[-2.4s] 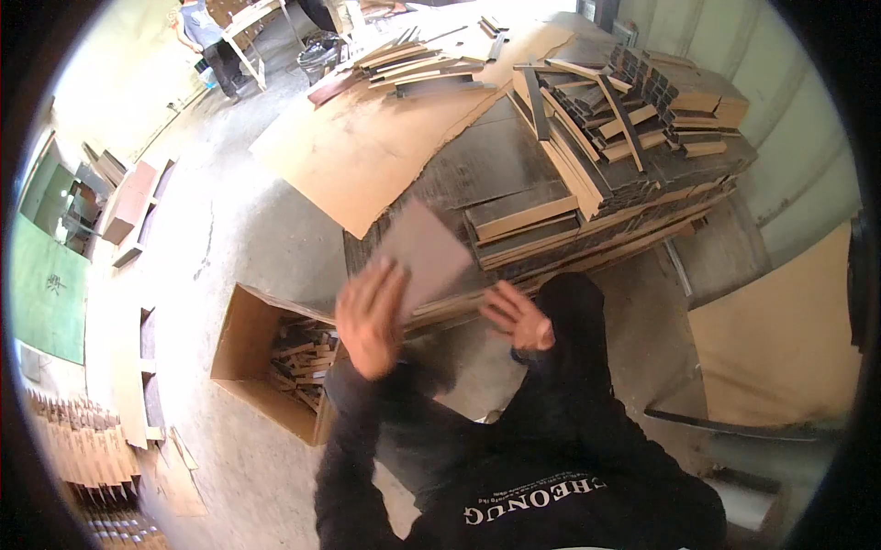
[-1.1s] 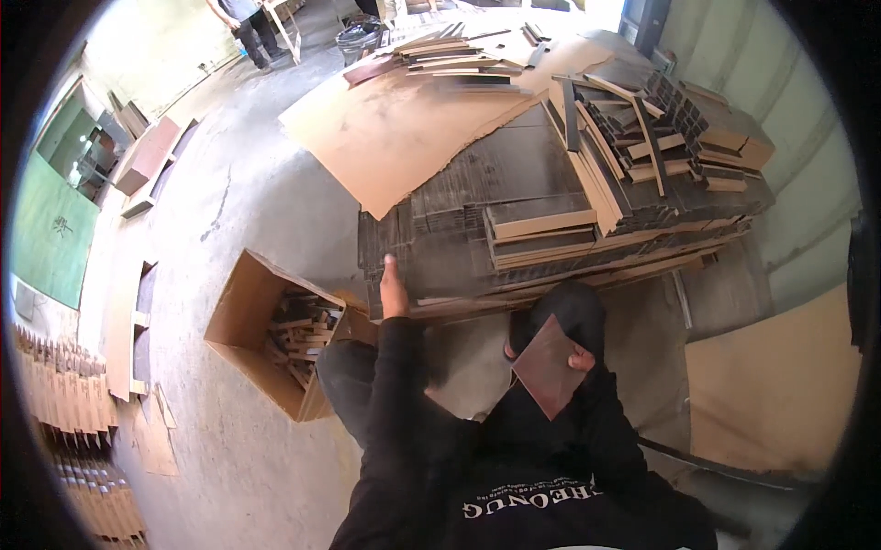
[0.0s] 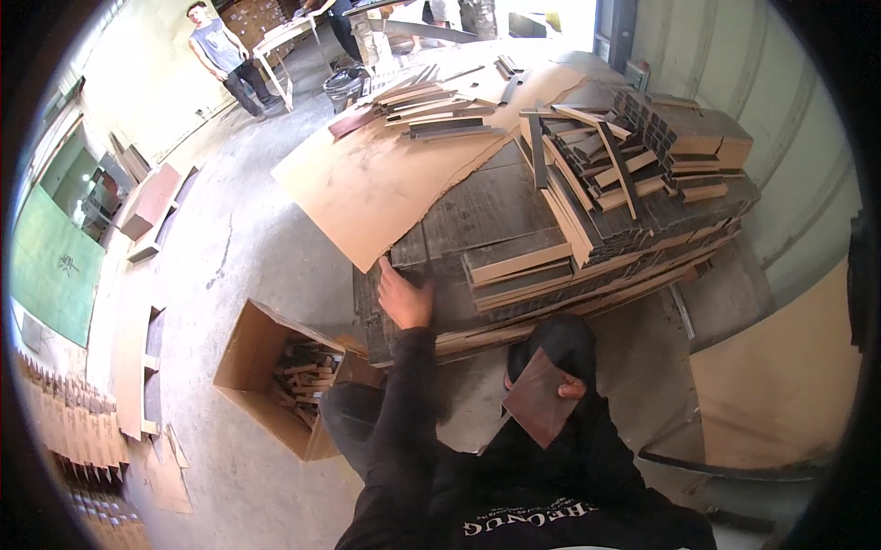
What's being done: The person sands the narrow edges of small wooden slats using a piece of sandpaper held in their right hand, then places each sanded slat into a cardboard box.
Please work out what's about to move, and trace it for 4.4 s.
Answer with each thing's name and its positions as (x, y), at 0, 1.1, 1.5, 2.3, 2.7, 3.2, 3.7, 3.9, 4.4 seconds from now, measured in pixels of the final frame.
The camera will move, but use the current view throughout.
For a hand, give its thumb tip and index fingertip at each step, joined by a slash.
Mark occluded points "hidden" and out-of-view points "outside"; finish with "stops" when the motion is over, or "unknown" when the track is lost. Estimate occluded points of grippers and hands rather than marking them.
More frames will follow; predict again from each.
reddish-brown sandpaper sheet: hidden hidden hidden hidden hidden hidden (495, 366) (469, 360) (464, 359)
bunch of dark wooden slats: (443, 286) (443, 286) (443, 286) (423, 275) (422, 274) (423, 274) (423, 288) (425, 296) (423, 286)
left hand: (429, 281)/(381, 259) (434, 281)/(381, 257) (430, 277)/(380, 256) (404, 254)/(399, 247) (407, 276)/(389, 261) (442, 300)/(408, 264) (453, 337)/(417, 304) (421, 343)/(385, 324) (409, 323)/(424, 318)

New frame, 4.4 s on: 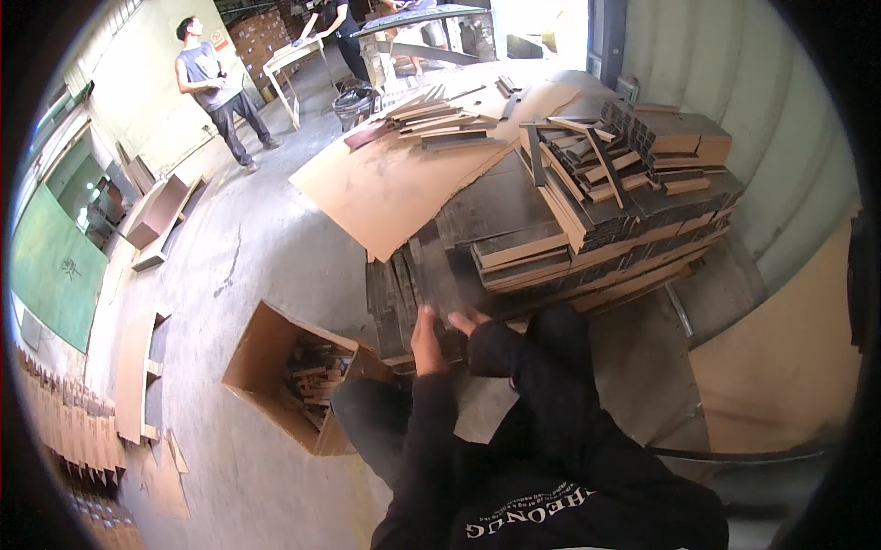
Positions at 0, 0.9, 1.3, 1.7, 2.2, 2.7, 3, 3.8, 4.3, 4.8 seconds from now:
reddish-brown sandpaper sheet: (476, 339) (467, 325) (539, 334) (547, 379) (553, 382) (554, 381) (550, 382) (550, 380) (487, 334) hidden
bunch of dark wooden slats: (436, 279) (428, 215) (489, 159) (483, 172) stops
small bunch of dark wooden slats: (427, 231) hidden hidden (430, 246) (443, 240) (444, 237) (446, 264) (448, 276) (463, 274) (442, 291)
left hand: (424, 312)/(437, 310) (427, 250)/(423, 233) (455, 214)/(450, 212) (448, 280)/(427, 259) (456, 266)/(432, 246) (460, 265)/(422, 240) (461, 305)/(426, 276) (441, 290)/(426, 279) (449, 298)/(450, 296) (459, 336)/(456, 323)
right hand: (454, 320)/(449, 304) (465, 265)/(449, 251) (580, 276)/(539, 280) (601, 337)/(558, 339) (605, 337)/(563, 337) (606, 336)/(564, 336) (606, 336)/(562, 337) (602, 336)/(558, 339) (479, 301)/(484, 285) (471, 339)/(475, 318)

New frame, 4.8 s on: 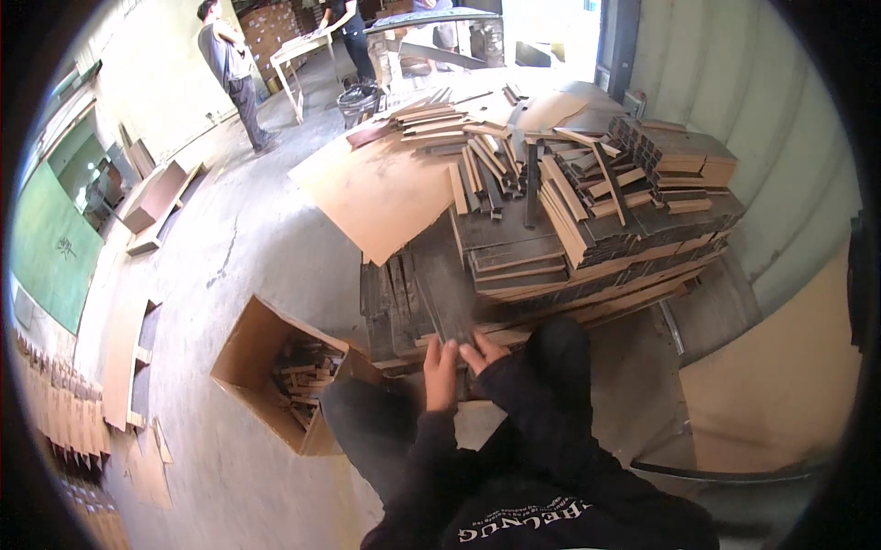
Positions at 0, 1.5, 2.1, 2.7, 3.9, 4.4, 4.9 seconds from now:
reddish-brown sandpaper sheet: hidden (601, 370) (610, 370) hidden (572, 372) (534, 389) (529, 422)
small bunch of dark wooden slats: (440, 296) (524, 185) stops
thin wooden slat: (475, 404) (475, 404) hidden hidden (439, 396) (393, 172) (439, 185)
left hand: (455, 343)/(453, 329) (378, 361)/(386, 360) (489, 430)/(491, 430) (495, 421)/(494, 426) (418, 386)/(405, 392) (367, 199)/(368, 208) (413, 292)/(400, 280)
right hand: (467, 347)/(472, 325) (646, 329)/(620, 322) (625, 313)/(608, 320) (629, 282)/(620, 295) (612, 341)/(593, 346) (588, 361)/(564, 362) (567, 375)/(544, 382)

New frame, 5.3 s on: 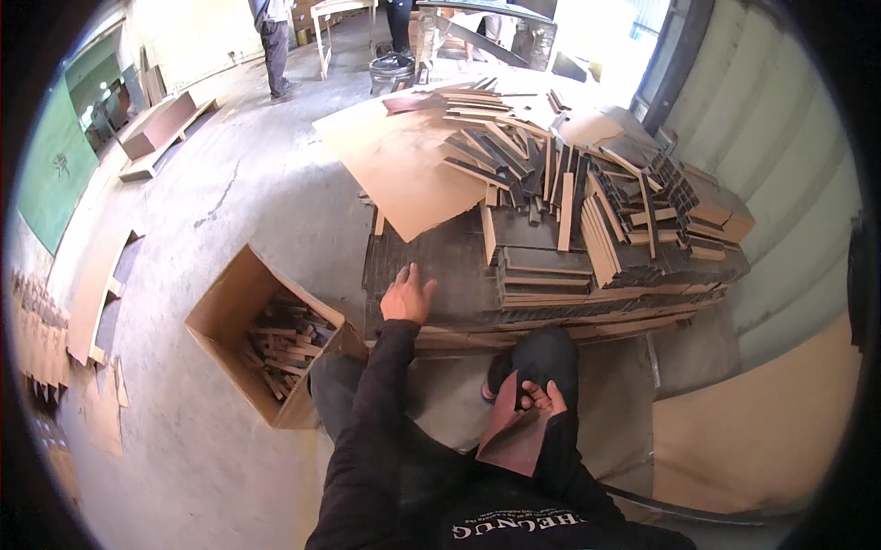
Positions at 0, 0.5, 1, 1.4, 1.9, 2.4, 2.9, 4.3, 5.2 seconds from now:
reddish-brown sandpaper sheet: (512, 428) (523, 406) (507, 392) (501, 389) (513, 389) (512, 389) (484, 403) (443, 263) (446, 259)
thin wooden slat: (475, 172) (475, 172) (475, 172) (475, 172) (475, 172) (475, 172) (475, 172) (468, 171) (370, 305)
left hand: (432, 282)/(413, 264) (409, 338)/(420, 332) (427, 325)/(409, 298) (421, 313)/(416, 290) (433, 256)/(418, 247) (425, 250)/(405, 246) (457, 428)/(451, 399) (467, 191)/(478, 177) (374, 296)/(381, 286)
right hand: (555, 383)/(527, 387) (567, 352)/(532, 353) (549, 332)/(514, 336) (542, 329)/(503, 335) (552, 329)/(515, 335) (562, 332)/(520, 331) (536, 347)/(502, 347) (421, 320)/(430, 287) (437, 317)/(437, 283)

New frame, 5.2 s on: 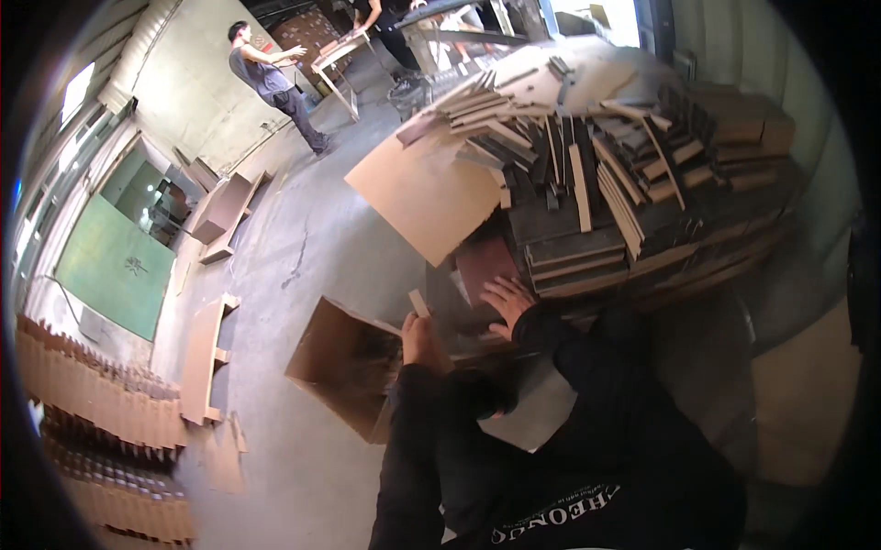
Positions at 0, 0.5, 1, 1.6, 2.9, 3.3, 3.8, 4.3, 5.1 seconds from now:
reddish-brown sandpaper sheet: (487, 268) (487, 283) (479, 291) (483, 288) (487, 283) (480, 290) stops
thin wooden slat: (428, 327) (450, 322) (452, 303) (470, 275) (477, 291) (462, 314) (438, 316) (467, 304) (472, 300)
left hand: (426, 319)/(432, 309) (444, 316)/(450, 307) (448, 312)/(447, 302) (467, 292)/(464, 276) (471, 306)/(470, 282) (450, 304)/(448, 292) (438, 347)/(438, 346) (463, 322)/(459, 295) (473, 314)/(472, 285)
right hand: (492, 324)/(484, 293) (488, 333)/(482, 301) (485, 327)/(477, 314) (481, 318)/(480, 314) (484, 319)/(482, 311) (486, 326)/(483, 311) (485, 331)/(480, 307) stops

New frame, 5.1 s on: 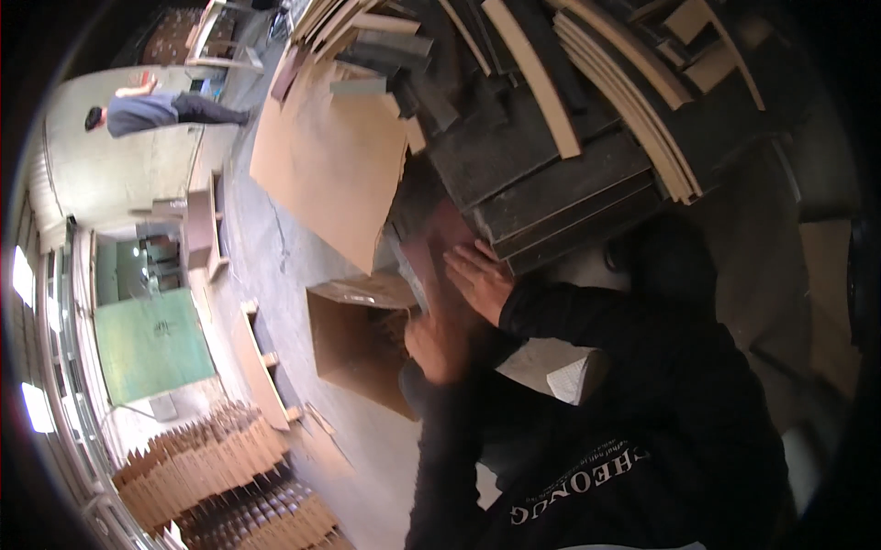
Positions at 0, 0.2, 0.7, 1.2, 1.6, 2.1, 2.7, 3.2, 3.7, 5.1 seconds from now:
thin wooden slat: (434, 296) (421, 257) (444, 297) (390, 346) (429, 317) (429, 307) (430, 313) (432, 289) (423, 266) (438, 266)
left hand: (448, 294)/(430, 262) (443, 275)/(425, 245) (453, 304)/(436, 273) (403, 359)/(384, 335) (435, 318)/(427, 306) (438, 316)/(432, 307) (431, 317)/(431, 306) (448, 337)/(432, 322) (445, 283)/(427, 250) (450, 307)/(431, 282)
right hand: (465, 284)/(454, 266) (467, 286)/(456, 267) (470, 286)/(459, 266) (474, 299)/(456, 265) (473, 300)/(455, 265) unknown

